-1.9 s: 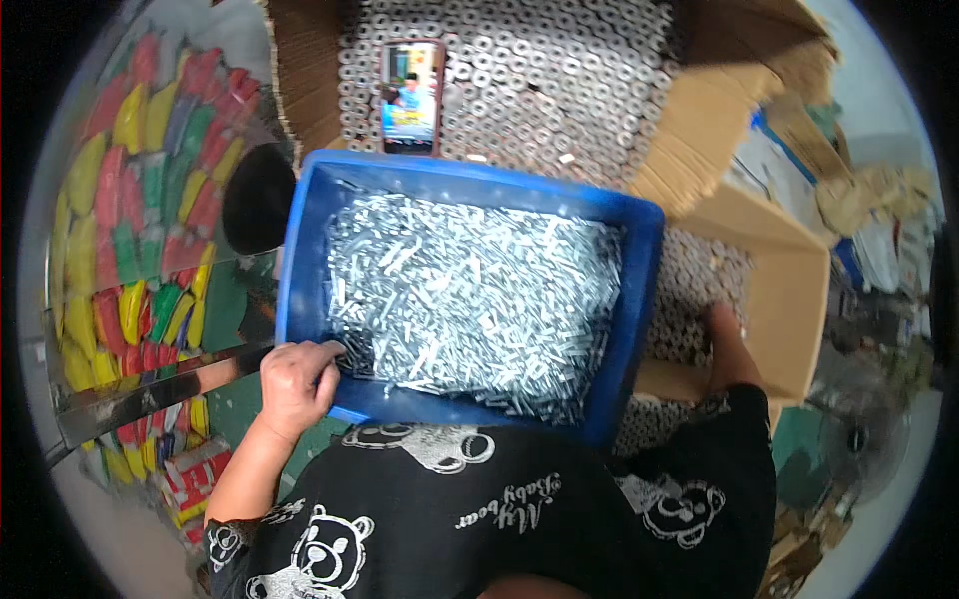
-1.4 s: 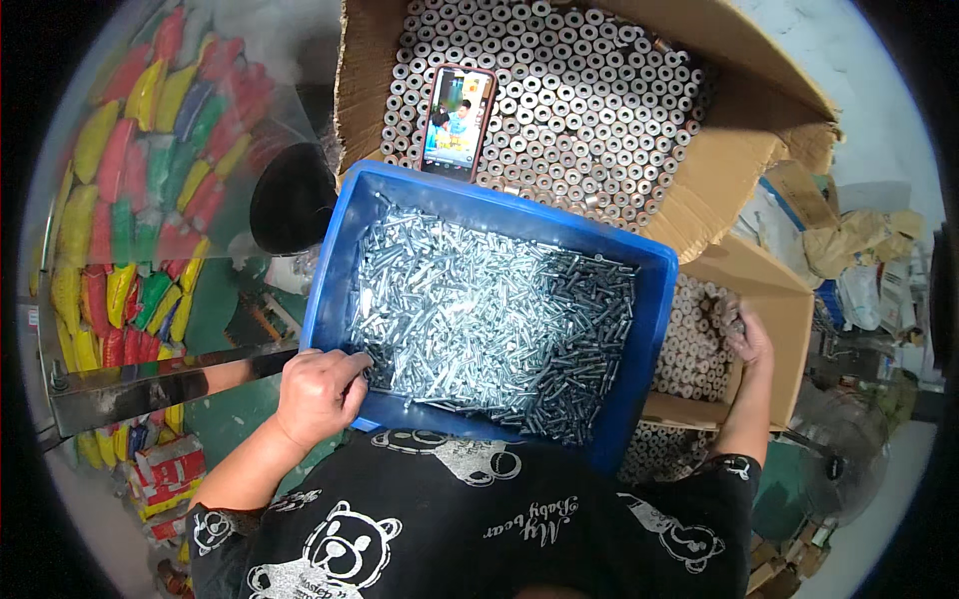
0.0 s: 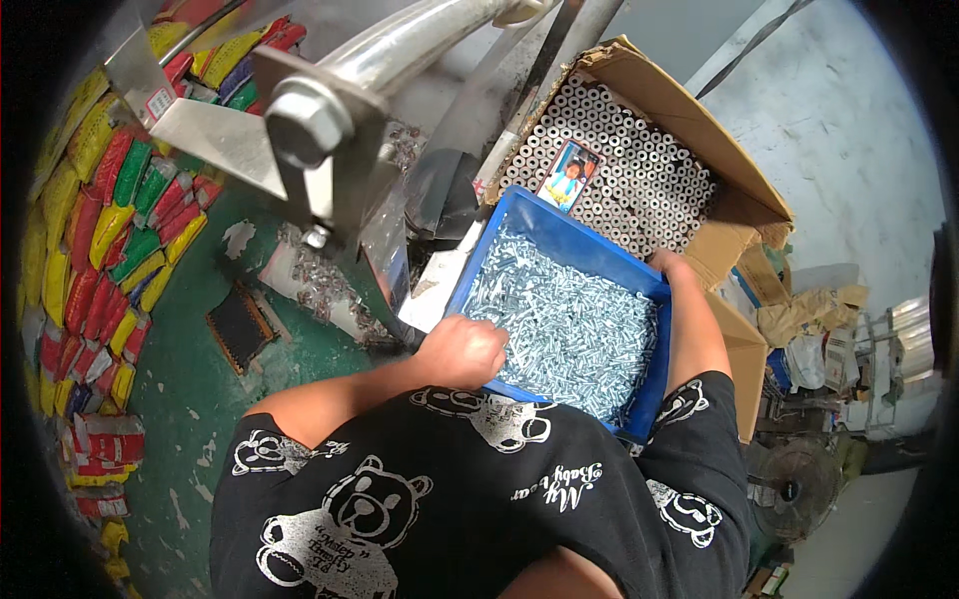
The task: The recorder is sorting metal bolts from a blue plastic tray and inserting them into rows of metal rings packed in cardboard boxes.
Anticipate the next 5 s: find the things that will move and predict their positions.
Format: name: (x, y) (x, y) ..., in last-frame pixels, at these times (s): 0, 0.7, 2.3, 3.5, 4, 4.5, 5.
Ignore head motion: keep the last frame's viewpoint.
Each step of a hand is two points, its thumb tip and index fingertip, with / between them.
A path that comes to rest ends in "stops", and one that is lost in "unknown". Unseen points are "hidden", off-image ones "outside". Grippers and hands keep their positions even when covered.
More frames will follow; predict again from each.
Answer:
left hand: (497, 351)/(491, 349) (495, 339)/(488, 339) (493, 338)/(487, 336) (506, 353)/(499, 349) (490, 336)/(478, 333) (478, 330)/(481, 319) (467, 321)/(472, 314)
right hand: (640, 271)/(648, 264) (504, 166)/(498, 182) (621, 285)/(615, 283) (499, 177)/(506, 153) (631, 222)/(620, 209) (689, 344)/(682, 330) (653, 484)/(652, 485)

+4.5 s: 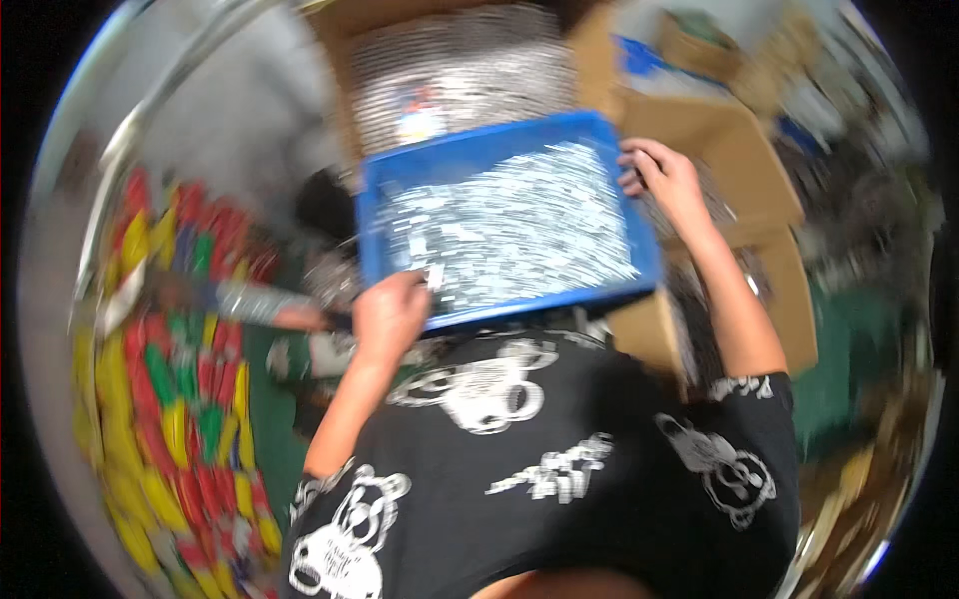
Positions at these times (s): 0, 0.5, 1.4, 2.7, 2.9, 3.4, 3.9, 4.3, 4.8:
handful of metal rings: hidden (742, 329) hidden hidden hidden (423, 125) hidden hidden hidden
left hand: (417, 291)/(418, 281) (402, 291)/(407, 282) (397, 312)/(403, 303) (438, 303)/(430, 309) (439, 299)/(435, 298) (435, 297)/(431, 302) (429, 291)/(427, 294) (422, 291)/(421, 284) (417, 287)/(418, 285)
right hand: (637, 151)/(623, 144) (745, 319)/(746, 321) (692, 179)/(690, 170) (533, 130)/(536, 119) (541, 128)/(541, 118) (408, 113)/(411, 123) (417, 169)/(422, 171) (540, 216)/(531, 201) (528, 189)/(521, 189)

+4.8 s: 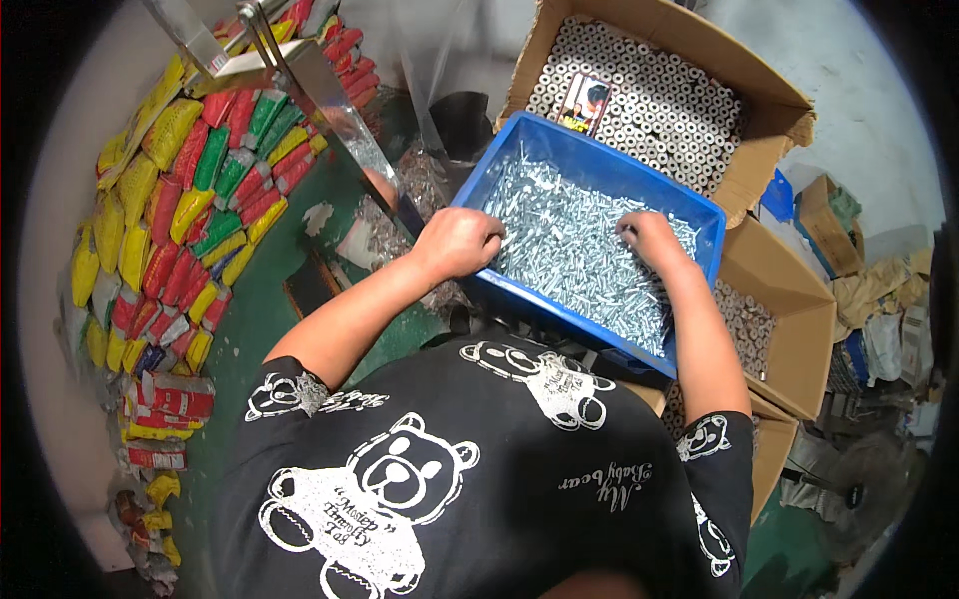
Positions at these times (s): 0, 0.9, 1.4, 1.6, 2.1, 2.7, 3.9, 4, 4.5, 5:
small bunch of silver bolts: (626, 235) (596, 188) hidden hidden hidden hidden hidden hidden hidden hidden
left hand: (494, 240)/(495, 239) (516, 265)/(517, 264) (501, 270)/(497, 271) (501, 260)/(498, 257) (381, 346)/(384, 344) (345, 360)/(348, 363) (342, 366)/(343, 364) (346, 365)/(349, 363) (418, 278)/(431, 278) (474, 240)/(481, 237)
right hand: (625, 235)/(620, 231) (592, 192)/(598, 187) (486, 116)/(498, 110) (499, 127)/(504, 114) (582, 273)/(579, 260) (640, 262)/(642, 266) (627, 258)/(639, 263) (629, 268)/(644, 273) (590, 278)/(597, 268) (728, 482)/(727, 482)

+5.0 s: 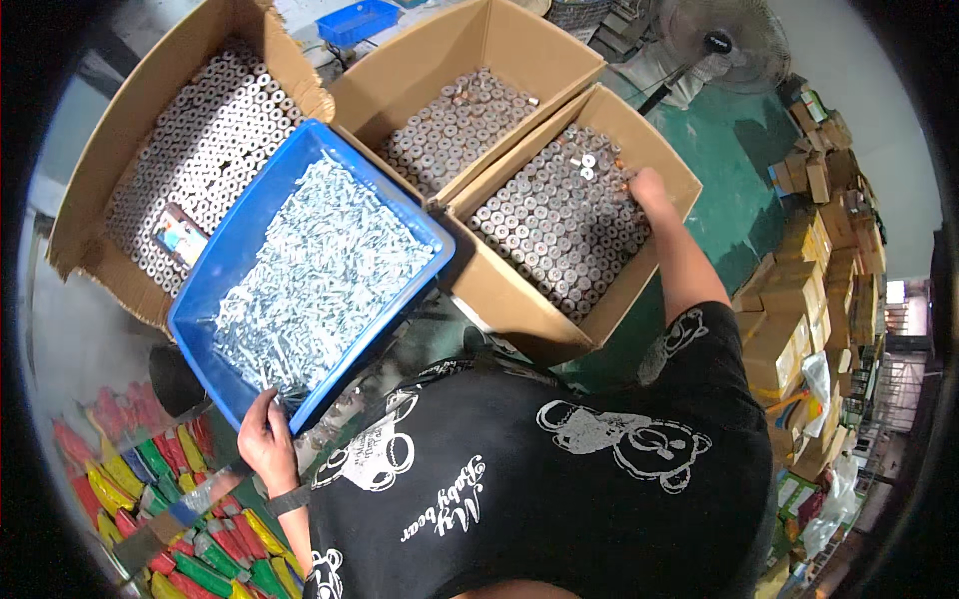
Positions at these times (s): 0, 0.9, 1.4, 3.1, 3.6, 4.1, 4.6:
handful of metal rings: hidden (671, 194) (643, 196) (469, 109) hidden hidden hidden
left hand: (270, 407)/(270, 396) (268, 418)/(267, 407) (271, 418)/(272, 407) (292, 427)/(287, 416) (289, 405)/(287, 411) (296, 394)/(294, 406) (298, 389)/(297, 399)
right hand: (627, 176)/(628, 176) (668, 182)/(671, 191) (649, 189)/(650, 192) (464, 110)/(466, 113) (263, 173)/(269, 157) (301, 164)/(303, 148) (293, 165)/(309, 149)

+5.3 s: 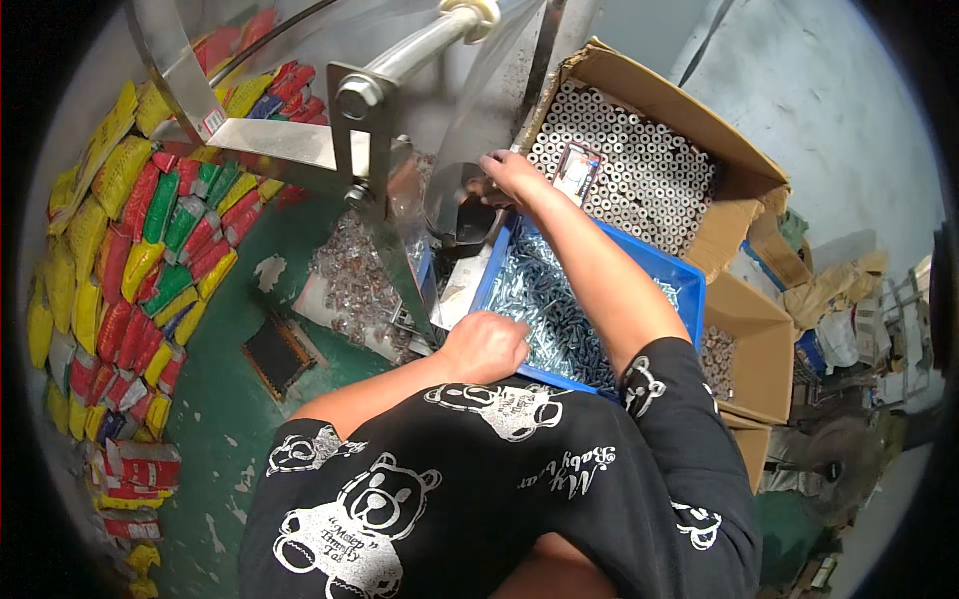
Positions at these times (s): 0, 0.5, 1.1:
right hand: (480, 157)/(475, 169) (606, 326)/(605, 299) (610, 290)/(611, 289)

